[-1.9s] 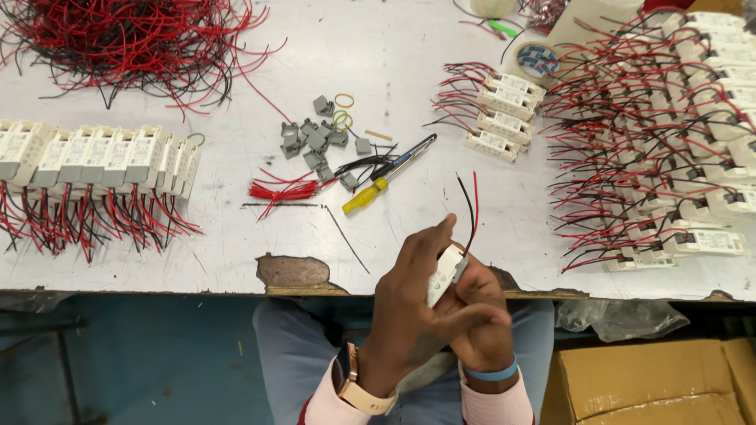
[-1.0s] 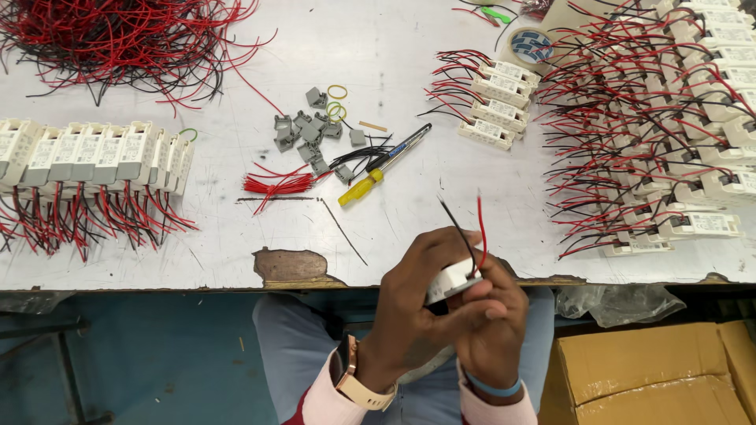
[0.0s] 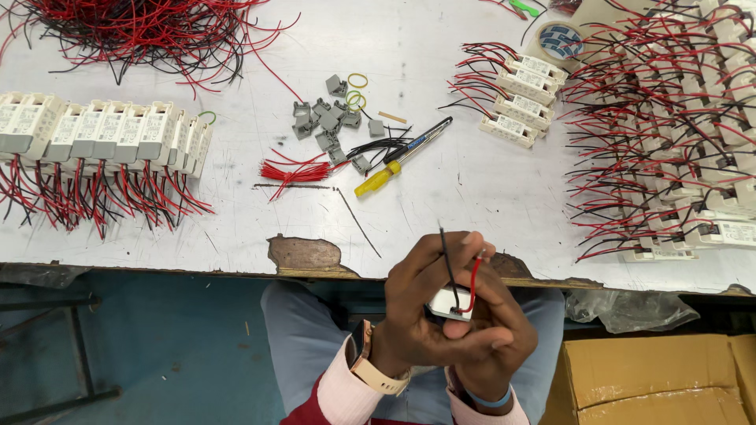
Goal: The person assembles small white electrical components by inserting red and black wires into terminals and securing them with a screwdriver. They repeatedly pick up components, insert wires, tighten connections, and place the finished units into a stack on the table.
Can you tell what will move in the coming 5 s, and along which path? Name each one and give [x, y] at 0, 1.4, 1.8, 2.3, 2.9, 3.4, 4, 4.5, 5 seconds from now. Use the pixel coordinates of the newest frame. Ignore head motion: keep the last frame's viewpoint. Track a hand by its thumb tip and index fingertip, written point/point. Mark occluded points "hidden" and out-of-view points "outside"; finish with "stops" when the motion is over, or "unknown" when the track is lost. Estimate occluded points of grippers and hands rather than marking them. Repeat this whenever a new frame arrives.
white wired module: [450, 305] [475, 314] [444, 279] [353, 237] outside outside outside stops
white wired module: [509, 130] [509, 130] [509, 130] [509, 130] [509, 130] [509, 130] [509, 130] [493, 147] [444, 189]
left hand: [510, 343]/[472, 240] [529, 313]/[515, 290] [443, 273]/[430, 239] [351, 247]/[347, 223] [44, 129]/[2, 125] [49, 130]/[22, 134] [340, 178]/[330, 161] [381, 198]/[381, 177] [365, 172]/[369, 149]
right hand: [470, 322]/[467, 270] [501, 305]/[475, 315] [451, 250]/[456, 227] [367, 226]/[359, 196] [376, 219]/[376, 205] [376, 218]/[375, 208] [400, 215]/[399, 203] [489, 166]/[493, 149] [457, 195]/[459, 185]

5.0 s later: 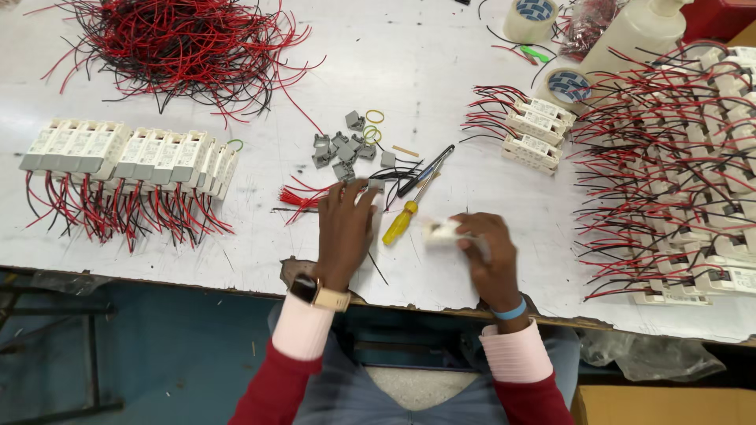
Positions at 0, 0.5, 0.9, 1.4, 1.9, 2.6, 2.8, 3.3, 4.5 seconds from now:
white wired module: [446, 233] [445, 241] [447, 246] [444, 252] [436, 254] [437, 255] [435, 255] [434, 254] [447, 258]
grey plastic terminal cover: [376, 185] [375, 207] [441, 244] [438, 249] [435, 247] [432, 253] stops
left hand: [372, 212]/[377, 191] [387, 209]/[391, 200] [422, 241]/[421, 229] [409, 256]/[416, 246] [420, 255]/[416, 249] [422, 256]/[414, 254] [423, 256]/[415, 253] [423, 256]/[416, 253] [432, 262]/[429, 240]
right hand: [459, 239]/[461, 229] [439, 250]/[449, 226] [435, 257]/[446, 229] [434, 261]/[440, 234] [440, 254]/[431, 241] [435, 253]/[432, 242] [434, 256]/[432, 244] [433, 260]/[433, 245] [431, 265]/[437, 244]

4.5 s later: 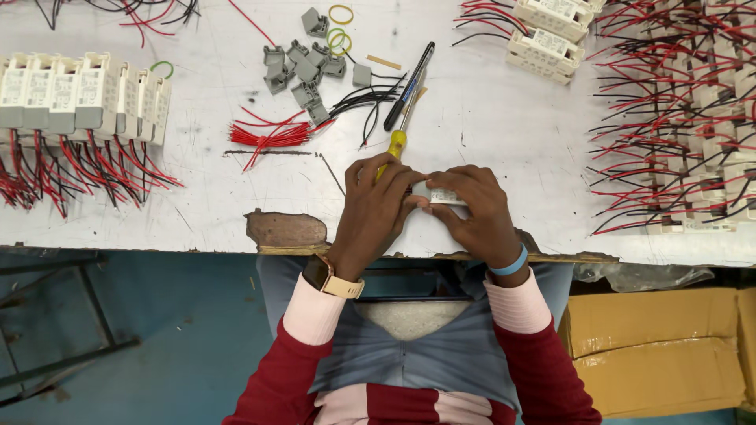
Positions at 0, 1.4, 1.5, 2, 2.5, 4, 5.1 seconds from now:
white wired module: [443, 196] [444, 201] [441, 197] [434, 204] [475, 186] [479, 269] [474, 265]
grey plastic terminal cover: [421, 192] [426, 199] [423, 202] [420, 209] [469, 189] [499, 263] [493, 255]
left hand: [425, 202]/[421, 175] [433, 215]/[429, 181] [429, 215]/[428, 184] [440, 219]/[427, 196] [421, 210]/[404, 181] [546, 309]/[502, 213] [513, 298]/[482, 224]
right hand: [423, 205]/[430, 181] [433, 211]/[445, 184] [426, 217]/[441, 182] [429, 214]/[436, 190] [452, 192]/[471, 167] [515, 274]/[482, 243] [505, 277]/[485, 233]

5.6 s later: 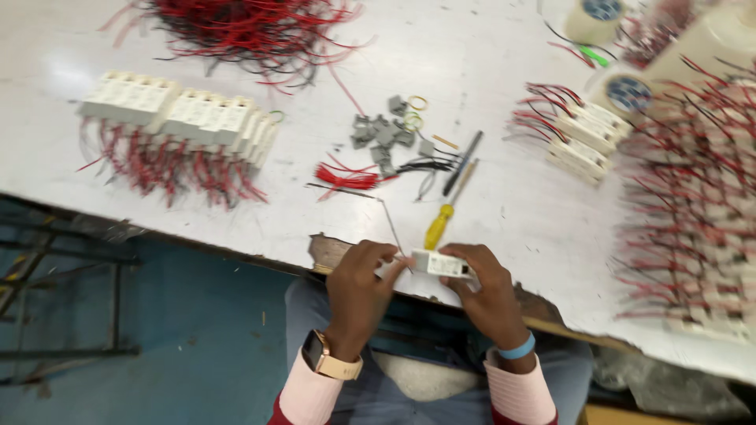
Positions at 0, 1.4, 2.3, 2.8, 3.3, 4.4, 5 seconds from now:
white wired module: [442, 264] [111, 94] stops
white wired module: [579, 157] [579, 157] [579, 157] [579, 157] [586, 155] [493, 248] [488, 240]
grey plastic terminal cover: [421, 261] [97, 109] [97, 109] [97, 109] [97, 109] [97, 109] hidden
grey plastic terminal cover: hidden hidden hidden hidden hidden [397, 169] [514, 247]
left hand: [415, 259]/[398, 246] [314, 167]/[303, 150] [287, 146]/[271, 132] [407, 221]/[406, 213] [465, 237]/[462, 233] [402, 177]/[406, 171] [464, 223]/[466, 209]
right hand: [442, 280]/[446, 248] [441, 255]/[442, 243] [442, 260]/[443, 250] [437, 262]/[439, 251] [576, 173]/[596, 150] [504, 247]/[507, 237] [504, 257]/[520, 229]

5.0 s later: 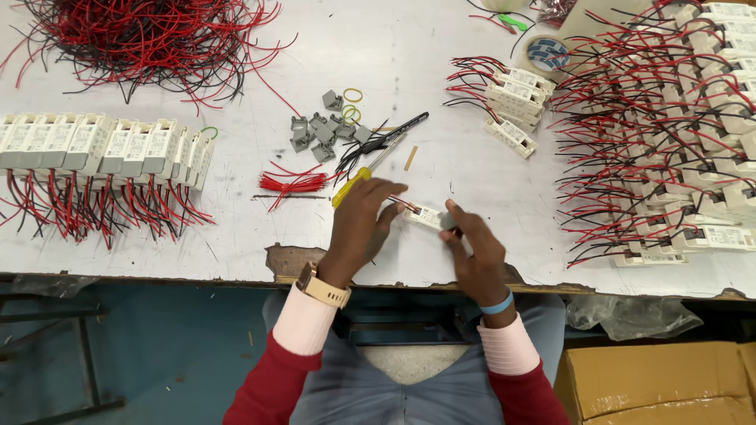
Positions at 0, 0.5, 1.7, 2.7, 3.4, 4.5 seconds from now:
grey plastic terminal cover: [448, 221] [429, 216] [414, 219] [416, 219] [416, 220] [423, 223]
left hand: [399, 207]/[399, 193] [403, 228]/[405, 221] [404, 229]/[406, 221] [405, 229]/[405, 222] [405, 230]/[406, 223] [431, 240]/[422, 221]
right hand: [441, 232]/[449, 203] [424, 228]/[426, 201] [415, 229]/[415, 209] [417, 230]/[416, 214] [417, 230]/[417, 215] [425, 237]/[428, 220]

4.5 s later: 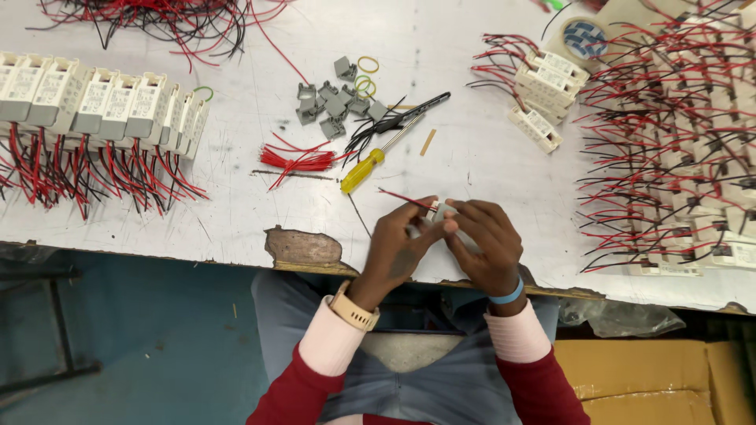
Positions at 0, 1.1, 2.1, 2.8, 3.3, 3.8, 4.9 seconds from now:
white wired module: [448, 217] [455, 215] [448, 265] [474, 280] [471, 294] [481, 307] [440, 247]
grey plastic terminal cover: [445, 211] [437, 210] [462, 263] [491, 278] [484, 292] [497, 309] [457, 237]
left hand: [451, 229]/[440, 208] [445, 218]/[437, 197] [499, 283]/[452, 206] [527, 314]/[486, 234] [511, 330]/[461, 245] [522, 351]/[485, 259] [439, 232]/[450, 233]
right hand: [445, 226]/[451, 209] [442, 222]/[451, 198] [459, 266]/[441, 243] [512, 291]/[475, 257] [512, 305]/[473, 266] [482, 315]/[473, 304] [472, 243]/[458, 216]

